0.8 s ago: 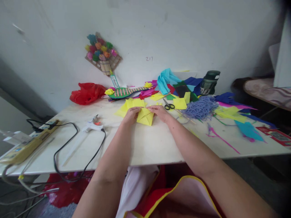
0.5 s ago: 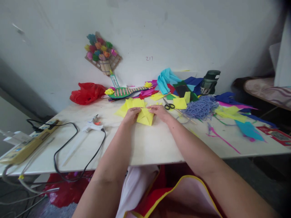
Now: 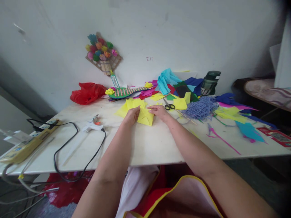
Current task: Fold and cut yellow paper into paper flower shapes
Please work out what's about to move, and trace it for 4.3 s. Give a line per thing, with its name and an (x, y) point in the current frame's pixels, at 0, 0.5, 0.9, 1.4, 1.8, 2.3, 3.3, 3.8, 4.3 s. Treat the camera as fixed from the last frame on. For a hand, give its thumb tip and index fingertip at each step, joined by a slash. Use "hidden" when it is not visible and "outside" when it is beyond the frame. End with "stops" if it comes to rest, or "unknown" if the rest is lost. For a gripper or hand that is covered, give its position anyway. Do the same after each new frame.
folded yellow paper: (145, 117) (145, 118) (145, 118) (145, 119) (144, 118) (145, 120) (148, 110) stops
left hand: (141, 108)/(143, 110) (144, 109)/(143, 110) (143, 108)/(142, 111) (146, 111)/(145, 111) (145, 109)/(144, 111) (147, 112)/(145, 111) (145, 111)/(144, 103) (145, 112)/(146, 108) (146, 112)/(146, 109)
right hand: (149, 112)/(147, 108) (149, 112)/(147, 108) (148, 112)/(146, 109) (147, 111)/(146, 108) (148, 111)/(150, 113) (148, 112)/(149, 114) (152, 106)/(153, 108) (151, 106)/(152, 108) (150, 107)/(150, 107)

